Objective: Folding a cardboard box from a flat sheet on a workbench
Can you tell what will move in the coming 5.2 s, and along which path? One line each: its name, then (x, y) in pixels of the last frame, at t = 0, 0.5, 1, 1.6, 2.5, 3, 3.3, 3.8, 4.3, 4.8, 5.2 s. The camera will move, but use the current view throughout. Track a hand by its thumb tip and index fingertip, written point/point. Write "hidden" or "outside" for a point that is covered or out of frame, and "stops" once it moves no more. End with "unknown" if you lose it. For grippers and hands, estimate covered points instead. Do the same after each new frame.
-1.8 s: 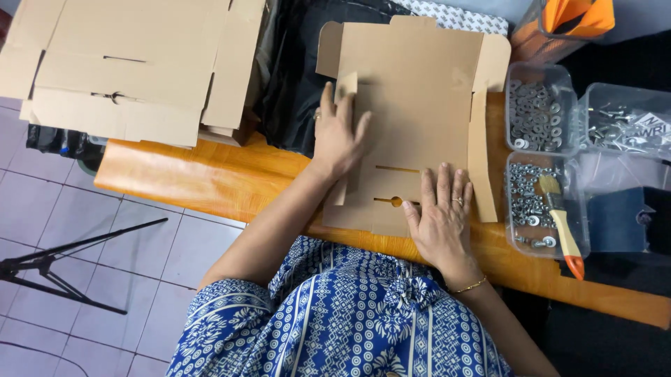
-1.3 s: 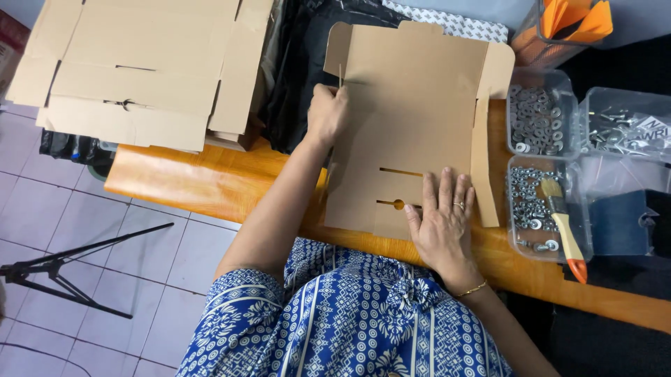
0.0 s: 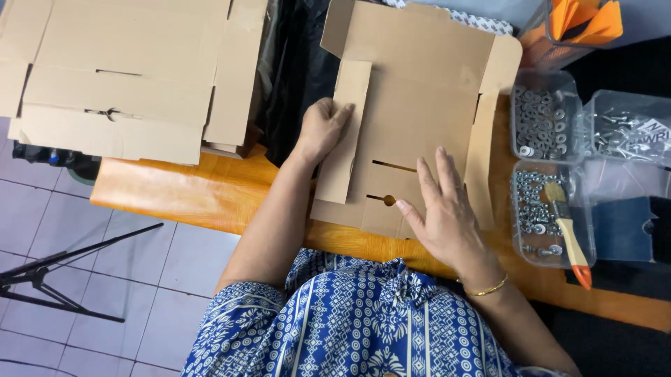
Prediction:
brown cardboard box blank: (413, 119) (409, 116) (411, 123) (411, 124) (418, 127) (413, 128) (413, 131) stops
left hand: (346, 106)/(341, 116) (351, 106)/(339, 103) (345, 111)/(339, 117) (352, 127)/(342, 121) (379, 68)/(369, 45) (372, 113)/(357, 86) (369, 137)/(352, 106) (361, 191)/(343, 153) (342, 211)/(329, 179) (349, 209)/(323, 201) (324, 185)/(321, 185)
right hand: (397, 203)/(417, 160) (358, 105)/(357, 77) (346, 99)/(340, 81) (356, 103)/(356, 82) (351, 109)/(377, 70) (350, 103)/(356, 87) (358, 109)/(354, 88) (367, 108)/(355, 87) (367, 106)/(354, 89) (366, 104)/(359, 82) (367, 106)/(377, 75)

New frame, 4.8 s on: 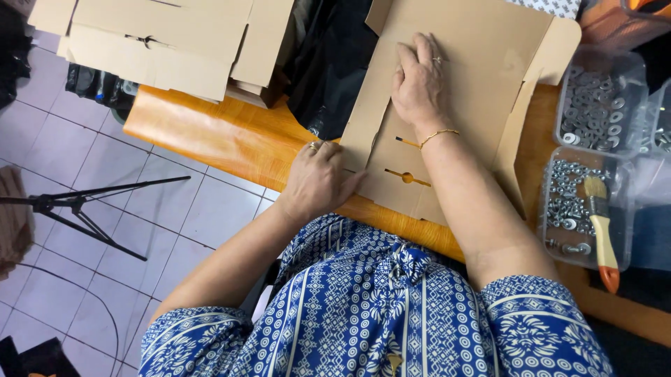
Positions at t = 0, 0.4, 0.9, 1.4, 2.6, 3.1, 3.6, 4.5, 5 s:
left hand: (367, 173)/(342, 162) (345, 145)/(343, 146) (327, 127)/(339, 124) (330, 151)/(334, 115) (419, 163)/(397, 145) (417, 161)/(425, 124) (415, 162)/(420, 124) (412, 164)/(419, 125) (414, 163)/(428, 130)
right hand: (403, 70)/(398, 45) (403, 70)/(419, 38) (401, 214)/(408, 169) (412, 207)/(409, 192) (494, 175)/(496, 159) (397, 205)/(426, 171) (448, 206)/(495, 182) (394, 201)/(413, 172) (381, 193)/(408, 165)

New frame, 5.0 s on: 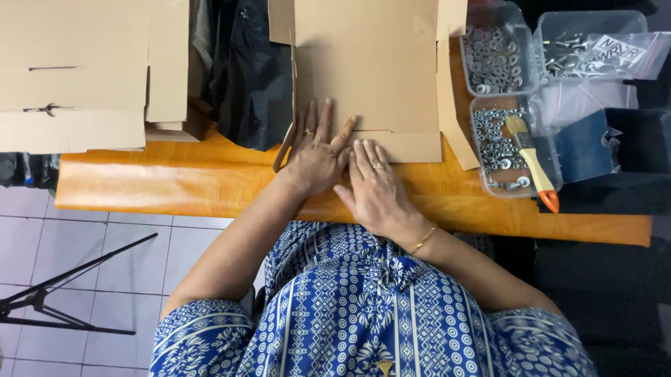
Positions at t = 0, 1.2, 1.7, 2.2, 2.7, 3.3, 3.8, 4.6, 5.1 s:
brown cardboard box blank: (367, 78) (360, 81) (359, 88) (355, 81) (353, 87) (353, 92) (346, 88) (352, 109) (362, 121)
left hand: (353, 152)/(357, 118) (315, 14)/(291, 0) (290, 28)/(281, 14) (277, 9)/outside (288, 40)/(271, 31) (286, 39)/(273, 33) (285, 24)/(273, 24) (293, 93)/(297, 68) (305, 119)/(304, 86)
right hand: (331, 189)/(349, 155) (413, 39)/(422, 9) (362, 29)/outside (363, 27)/outside (373, 31)/outside (385, 34)/(404, 8) (378, 29)/(398, 15) (394, 82)/(392, 71) (392, 113)/(380, 83)

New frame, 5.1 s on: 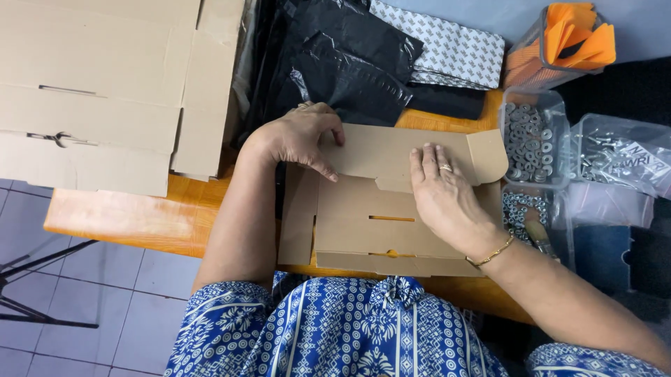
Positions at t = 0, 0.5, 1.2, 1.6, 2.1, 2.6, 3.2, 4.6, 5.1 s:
brown cardboard box blank: (394, 193) (391, 189) (391, 170) (392, 170) (390, 172) (394, 175) (395, 169) (404, 173) (410, 182)
left hand: (338, 185)/(340, 144) (348, 155)/(347, 131) (322, 95)/(318, 84) (324, 96)/(321, 85) (319, 95)/(313, 90) (322, 94)/(308, 96) (313, 106)/(289, 74) (296, 220)/(318, 216) (325, 250)/(327, 235)
right hand: (424, 187)/(416, 153) (431, 162)/(417, 143) (408, 107)/(434, 61) (416, 162)/(438, 170) (477, 111)/(497, 94) (470, 112)/(496, 112) (483, 167)/(509, 148) (432, 233)/(427, 227) (423, 252)/(422, 248)

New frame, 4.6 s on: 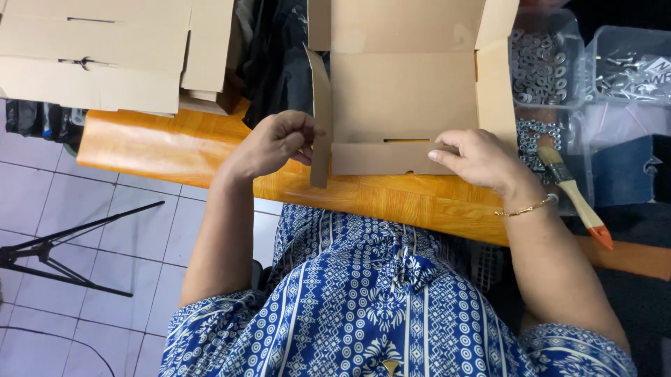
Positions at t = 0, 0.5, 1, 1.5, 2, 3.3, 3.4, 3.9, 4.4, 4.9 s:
brown cardboard box blank: (405, 90) (408, 91) (410, 92) (413, 91) (409, 84) (407, 85) (406, 87) (404, 71) (387, 63) (391, 58)
left hand: (300, 141)/(321, 139) (328, 166)/(328, 150) (341, 135)/(324, 135) (369, 127)/(365, 142) (355, 152)/(357, 110) (402, 130)/(377, 148) (411, 126)/(380, 143) (408, 85)/(380, 113) (391, 86)/(389, 111) (366, 114)/(368, 110)
right hand: (436, 157)/(432, 154) (426, 168)/(425, 164) (449, 171)/(451, 169) (440, 146)/(444, 140) (439, 125)/(442, 123) (441, 183)/(438, 176) (441, 179)/(442, 173) (447, 123)/(437, 107) (424, 84)/(430, 59) (397, 129)/(409, 98)

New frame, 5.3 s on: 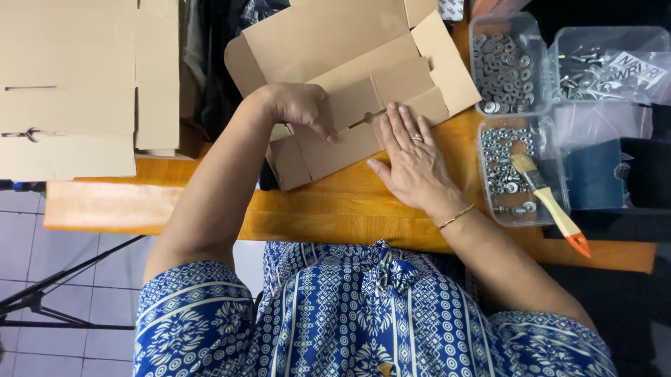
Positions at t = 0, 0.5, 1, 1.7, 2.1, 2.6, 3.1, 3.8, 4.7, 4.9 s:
brown cardboard box blank: (350, 84) (349, 82) (351, 82) (367, 81) (366, 85) (364, 89) (363, 90) (366, 90) (361, 87) (358, 90)
left hand: (332, 149)/(330, 131) (395, 178)/(374, 130) (384, 178)/(372, 130) (361, 171)/(379, 144) (365, 182)/(359, 136) (385, 200)/(357, 149) (378, 208)/(358, 154) (383, 196)/(357, 146) (373, 207)/(353, 153) (376, 209)/(348, 154)
right hand: (368, 163)/(383, 117) (374, 165)/(383, 117) (387, 146)/(416, 105) (363, 155)/(378, 134) (358, 173)/(373, 138) (392, 178)/(404, 145) (384, 180)/(408, 146) (421, 191)/(425, 180) (366, 196)/(379, 162) (383, 187)/(403, 156)

